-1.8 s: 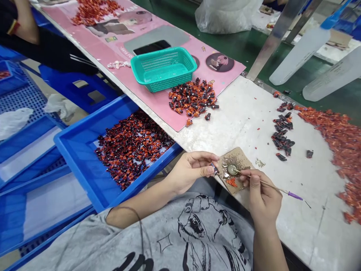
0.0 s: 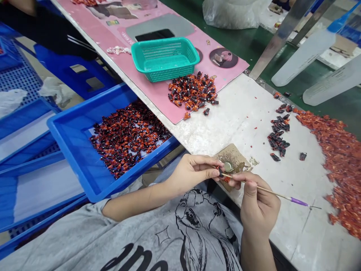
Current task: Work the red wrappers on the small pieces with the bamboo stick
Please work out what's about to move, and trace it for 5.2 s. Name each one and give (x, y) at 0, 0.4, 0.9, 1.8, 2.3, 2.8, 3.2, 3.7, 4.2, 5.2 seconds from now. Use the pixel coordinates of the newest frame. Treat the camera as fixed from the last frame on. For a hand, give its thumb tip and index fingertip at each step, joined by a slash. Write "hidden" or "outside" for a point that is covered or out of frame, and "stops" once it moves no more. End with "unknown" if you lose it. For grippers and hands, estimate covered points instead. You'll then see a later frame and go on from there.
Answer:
bamboo stick with purple band: (271, 192) (280, 196) (277, 196) (276, 199) (357, 237) (310, 218) (290, 213) (280, 162) (285, 169) (294, 212)
small glossy black piece: (221, 174) (223, 176) (225, 182) (226, 183) (225, 173) (252, 185) (260, 199) (213, 154) (235, 189) (245, 185)
small red-orange wrapper: hidden hidden hidden hidden hidden (276, 187) (266, 189) (266, 134) (253, 158) (259, 185)
left hand: (225, 175)/(223, 165) (227, 177)/(225, 168) (230, 185)/(228, 174) (229, 186)/(228, 177) (227, 174)/(223, 167) (260, 189)/(256, 180) (272, 203)/(266, 190) (218, 154)/(216, 148) (240, 192)/(245, 190) (253, 190)/(253, 186)
right hand: (247, 177)/(232, 178) (258, 183)/(240, 182) (255, 184)/(239, 182) (257, 186)/(238, 185) (341, 207)/(339, 209) (284, 188)/(279, 187) (266, 187)/(272, 184) (269, 143)/(266, 142) (253, 150)/(259, 149) (255, 188)/(263, 182)

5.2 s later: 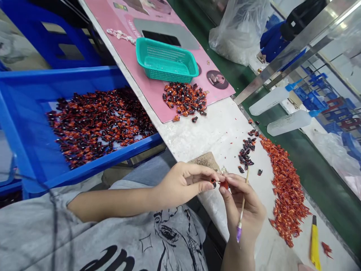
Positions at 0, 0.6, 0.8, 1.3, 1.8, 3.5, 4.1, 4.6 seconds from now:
bamboo stick with purple band: (243, 205) (239, 213) (232, 218) (226, 216) (225, 217) (235, 238) (248, 172) (266, 176)
small glossy black piece: (214, 184) (217, 194) (215, 190) (210, 194) (207, 201) (209, 159) hidden hidden
small red-orange wrapper: (224, 184) (224, 198) (219, 191) (214, 195) (211, 201) (210, 159) hidden hidden
left hand: (219, 187)/(219, 185) (223, 198)/(225, 195) (221, 196)/(221, 191) (214, 193)/(211, 196) (208, 196)/(204, 206) (208, 160)/(206, 158) (237, 136)/(246, 130) (256, 152)/(258, 153)
right hand: (221, 187)/(227, 182) (220, 199)/(229, 196) (216, 195)/(221, 191) (209, 196)/(210, 192) (204, 204)/(205, 195) (231, 198)/(246, 193) (235, 165)/(251, 156) (262, 165)/(262, 158)

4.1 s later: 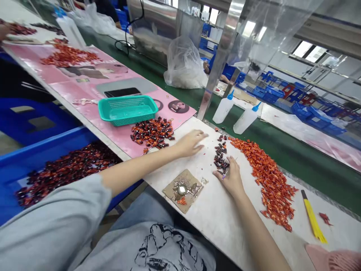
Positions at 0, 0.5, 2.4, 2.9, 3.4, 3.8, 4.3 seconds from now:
bamboo stick with purple band: (225, 172) (238, 170) (267, 199) (231, 192) (201, 185) (204, 190) (200, 187)
small glossy black piece: hidden hidden hidden hidden (149, 179) (155, 184) (162, 187)
left hand: (202, 146)/(207, 138) (225, 152)/(228, 152) (217, 144)/(218, 142) (164, 155)/(171, 160) (149, 180)/(163, 173) (157, 184)/(165, 178) (163, 187)/(165, 181)
right hand: (211, 171)/(224, 157) (231, 161)/(232, 155) (254, 180)/(238, 176) unknown

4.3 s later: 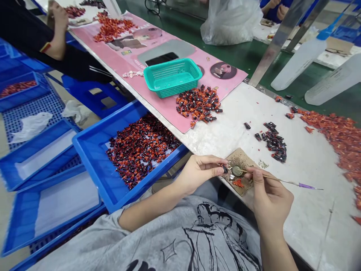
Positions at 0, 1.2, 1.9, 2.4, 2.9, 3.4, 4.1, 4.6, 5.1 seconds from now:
bamboo stick with purple band: (279, 180) (297, 192) (297, 196) (357, 237) (355, 233) (354, 230) (293, 226) (305, 240) (290, 245)
small glossy black piece: (225, 170) (235, 181) (236, 185) (235, 184) (228, 178) (259, 190) (254, 200) (262, 202) (257, 205)
small red-orange wrapper: hidden hidden hidden hidden hidden (296, 185) (258, 195) (268, 200) (262, 206)
left hand: (229, 172)/(227, 164) (238, 184)/(235, 172) (241, 187)/(237, 176) (240, 186)/(236, 176) (237, 180)/(232, 173) (269, 192)/(256, 181) (262, 203)/(254, 192) (271, 209)/(262, 198) (264, 205)/(258, 203)
right hand: (254, 168)/(247, 171) (261, 179)/(251, 179) (261, 180)/(251, 181) (332, 206)/(310, 191) unknown

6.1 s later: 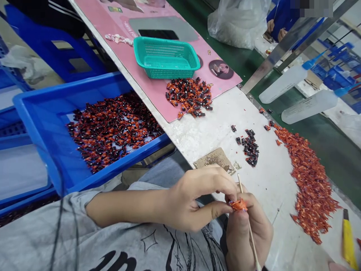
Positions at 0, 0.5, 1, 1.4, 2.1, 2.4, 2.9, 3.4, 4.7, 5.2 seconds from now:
bamboo stick with purple band: (249, 226) (245, 215) (240, 218) (241, 226) (237, 219) (254, 205) (254, 204) (248, 180) (254, 189) (253, 195)
small glossy black piece: (232, 203) (230, 198) (228, 208) (227, 214) (226, 200) (215, 155) (207, 119) stops
small red-orange wrapper: (239, 205) (235, 200) (232, 211) (232, 216) (229, 201) (210, 120) (207, 117) stops
small glossy black piece: (234, 128) (234, 128) (234, 128) (234, 128) (234, 128) (234, 128) hidden hidden (210, 173) (209, 172)
left hand: (237, 212)/(237, 209) (237, 201)/(221, 203) (226, 214)/(226, 220) (231, 218)/(222, 225) (229, 203)/(216, 203) (209, 123)/(204, 127) (234, 129)/(233, 135) (217, 145)/(212, 144) (214, 173)/(211, 166) (213, 174)/(210, 167)
right hand: (240, 213)/(226, 208) (221, 210)/(222, 203) (231, 216)/(217, 214) (232, 225)/(209, 212) (224, 202)/(215, 202) (251, 183)/(242, 182) (248, 183)/(243, 173) (228, 168)/(222, 173) (235, 174)/(227, 178) (225, 179)/(218, 179)

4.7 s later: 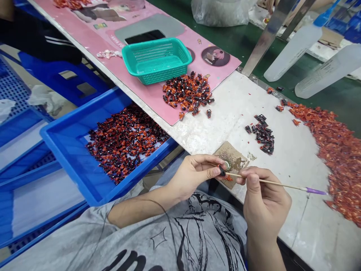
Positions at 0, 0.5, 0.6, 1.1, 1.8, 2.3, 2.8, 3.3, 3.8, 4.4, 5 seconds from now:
bamboo stick with purple band: (276, 184) (276, 191) (275, 194) (279, 192) (280, 200) (292, 206) outside (298, 135) (290, 215) (288, 234) (262, 227)
small glossy black piece: (222, 172) (221, 172) (221, 172) (225, 177) (229, 180) (233, 182) (243, 185) (229, 170) (250, 192) (242, 204) (236, 204)
small red-orange wrapper: hidden hidden hidden hidden hidden hidden hidden hidden (258, 181) (258, 200) (241, 197)
left hand: (226, 172)/(223, 164) (225, 173)/(221, 164) (225, 174)/(221, 165) (228, 179)/(223, 169) (232, 181)/(227, 171) (234, 183)/(228, 173) (240, 182)/(233, 173) (233, 170)/(229, 166) (251, 192)/(246, 185) (248, 201)/(245, 189) (246, 205)/(242, 196)
right hand: (250, 169)/(242, 175) (240, 175)/(232, 177) (240, 178)/(232, 179) (250, 178)/(241, 181) (244, 181)/(239, 181) (256, 186)/(249, 185) (335, 154)/(337, 161) (289, 118)/(291, 122) (260, 187)/(260, 182) (250, 204)/(264, 197) (227, 202)/(238, 188)

